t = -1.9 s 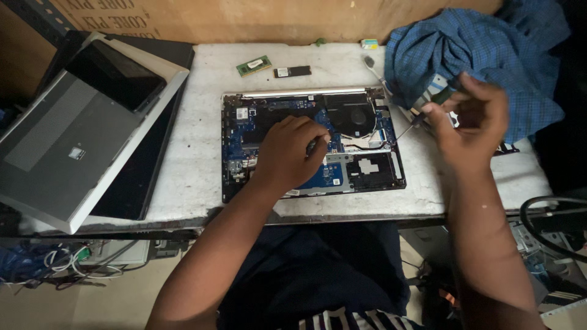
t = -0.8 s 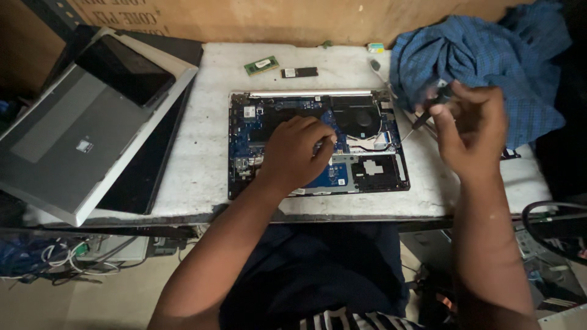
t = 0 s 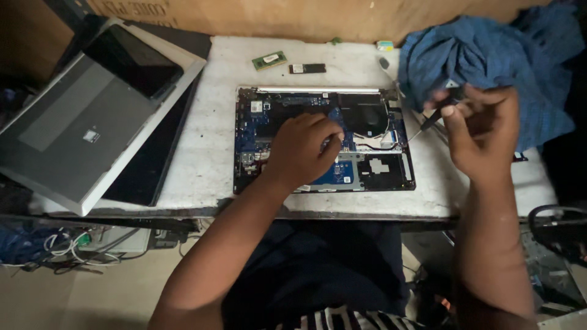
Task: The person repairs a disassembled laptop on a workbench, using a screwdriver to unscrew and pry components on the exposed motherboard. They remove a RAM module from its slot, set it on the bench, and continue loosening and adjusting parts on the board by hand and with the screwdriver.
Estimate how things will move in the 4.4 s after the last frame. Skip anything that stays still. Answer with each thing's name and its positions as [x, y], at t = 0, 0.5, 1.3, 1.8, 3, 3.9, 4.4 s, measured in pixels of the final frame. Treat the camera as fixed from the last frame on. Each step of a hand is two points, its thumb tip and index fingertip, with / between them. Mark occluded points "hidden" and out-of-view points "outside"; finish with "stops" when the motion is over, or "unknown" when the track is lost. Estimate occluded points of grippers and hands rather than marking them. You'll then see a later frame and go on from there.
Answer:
black screwdriver with blue-ringed handle: [433, 117] [442, 110] [456, 117] [427, 146] [391, 157] [293, 129] [256, 109]
left hand: [339, 139]/[337, 137] [343, 138]/[342, 134] [202, 133]/[202, 136] [272, 162]/[273, 160] [308, 181]/[310, 185] [256, 172]/[257, 164] [250, 155]/[247, 149]
right hand: [447, 119]/[472, 105] [444, 110]/[476, 95] [471, 107]/[465, 102] [440, 144]/[450, 153] [408, 153]/[452, 146] [291, 129]/[331, 103] [242, 120]/[264, 76]

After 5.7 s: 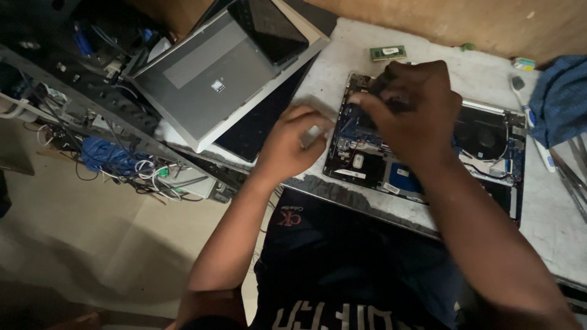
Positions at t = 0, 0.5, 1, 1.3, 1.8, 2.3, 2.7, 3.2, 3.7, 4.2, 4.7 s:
black screwdriver with blue-ringed handle: [366, 101] [368, 102] [370, 102] [370, 102] [369, 103] [368, 103] [360, 101] [355, 103] [357, 102] [362, 100] [505, 75]
left hand: [323, 139]/[330, 126] [330, 144]/[331, 133] [326, 143]/[330, 134] [332, 147]/[331, 136] [329, 143]/[330, 135] [330, 143]/[331, 135] [334, 140]/[336, 131] [328, 139]/[335, 131] [329, 139]/[336, 132] [326, 134]/[336, 126] [319, 132]/[327, 120]
right hand: [354, 95]/[395, 71] [363, 96]/[406, 74] [368, 99]/[409, 75] [369, 99]/[408, 77] [367, 99]/[409, 77] [363, 102]/[411, 78] [360, 97]/[389, 80] [353, 102]/[374, 84] [355, 101]/[375, 80] [364, 90]/[395, 71] [533, 72]/[547, 61]

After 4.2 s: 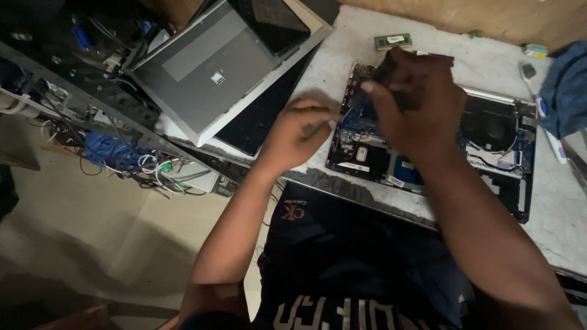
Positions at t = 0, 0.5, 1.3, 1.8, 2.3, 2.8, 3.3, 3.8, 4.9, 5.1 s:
black screwdriver with blue-ringed handle: [366, 91] [515, 63] [538, 97] [525, 97] [536, 93] [540, 94] [509, 95] [508, 97] [493, 90] [491, 92]
left hand: [329, 127]/[339, 118] [322, 124]/[330, 112] [337, 153]/[347, 123] [332, 153]/[342, 125] [330, 153]/[339, 125] [328, 153]/[337, 127] [330, 155]/[339, 128] [333, 155]/[342, 127] stops
right hand: [368, 81]/[400, 60] [545, 59]/[560, 47] [583, 96]/[582, 99] [568, 90]/outside [576, 84]/outside [581, 83]/outside [529, 90]/[579, 77] [529, 88]/[576, 80] [498, 96]/[530, 75] [481, 85]/[535, 66]

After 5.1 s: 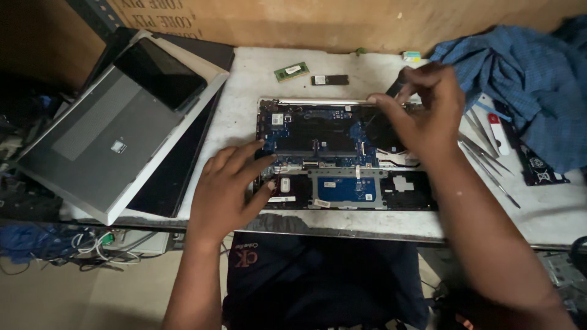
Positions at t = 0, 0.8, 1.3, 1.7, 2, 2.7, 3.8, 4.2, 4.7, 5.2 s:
black screwdriver with blue-ringed handle: [386, 98] [392, 92] [387, 90] [378, 99] [383, 96] [468, 66] [447, 87] [450, 89] [434, 86] [432, 81]
left hand: [271, 187]/[271, 159] [273, 185]/[274, 158] [273, 186]/[273, 157] [272, 186]/[273, 157] [273, 185]/[273, 156] [251, 173]/[253, 158] [234, 133]/[234, 128] [235, 132]/[236, 125] [228, 129]/[234, 119] [234, 123]/[233, 122]
right hand: [377, 94]/[410, 71] [378, 85]/[420, 62] [394, 89]/[412, 71] [384, 86]/[398, 74] [391, 89]/[407, 79] [488, 50]/[488, 66] [445, 97]/[446, 78] [443, 104]/[446, 83] [432, 100]/[435, 79] [428, 95]/[432, 71]

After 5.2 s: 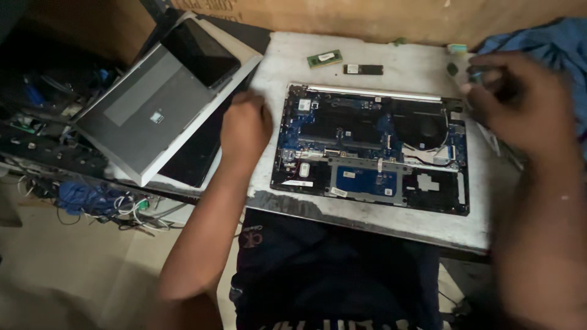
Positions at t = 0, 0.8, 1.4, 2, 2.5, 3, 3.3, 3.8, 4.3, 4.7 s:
black screwdriver with blue-ringed handle: [476, 78] [438, 101] [427, 111] [425, 113] [423, 114] [422, 119] [408, 112] [410, 108] [415, 112] [472, 88]
left hand: [264, 107]/[263, 106] [347, 137]/[348, 132] [347, 148]/[352, 150] [347, 142]/[348, 151] [349, 142]/[349, 151] [349, 137]/[348, 149] [341, 126]/[345, 138] [334, 135]/[341, 133] [347, 143]/[349, 139] [413, 136]/[413, 130]
right hand: [470, 93]/[479, 66] [466, 78]/[502, 71] [449, 92]/[490, 84] [449, 97]/[494, 90] [444, 97]/[490, 92] [440, 104]/[494, 110] [426, 112]/[480, 106] [433, 108]/[487, 100] [432, 107]/[485, 96] [494, 77]/[547, 55]

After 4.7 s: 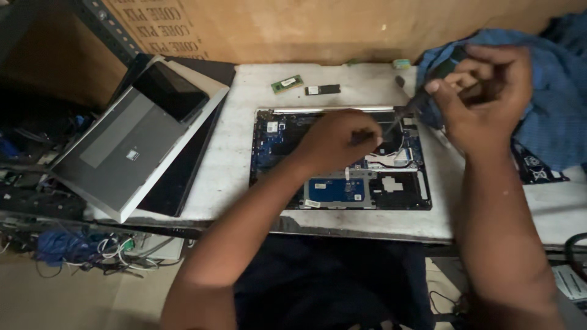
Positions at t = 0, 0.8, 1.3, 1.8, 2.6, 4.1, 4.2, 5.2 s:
black screwdriver with blue-ringed handle: [420, 95] [419, 83] [417, 85] [415, 86] [410, 88] [418, 83] stops
left hand: [376, 143]/[376, 138] [389, 119]/[390, 119] [388, 120]/[392, 119] [389, 120]/[393, 119] [385, 114]/[391, 105] [276, 111]/[279, 106] [275, 111]/[278, 105] [281, 114]/[281, 107]
right hand: [436, 84]/[474, 61] [423, 68]/[447, 49] [421, 69]/[446, 50] [418, 72]/[440, 53] [415, 83]/[435, 61] [417, 71]/[430, 44] [423, 74]/[431, 43] [418, 73]/[433, 48]

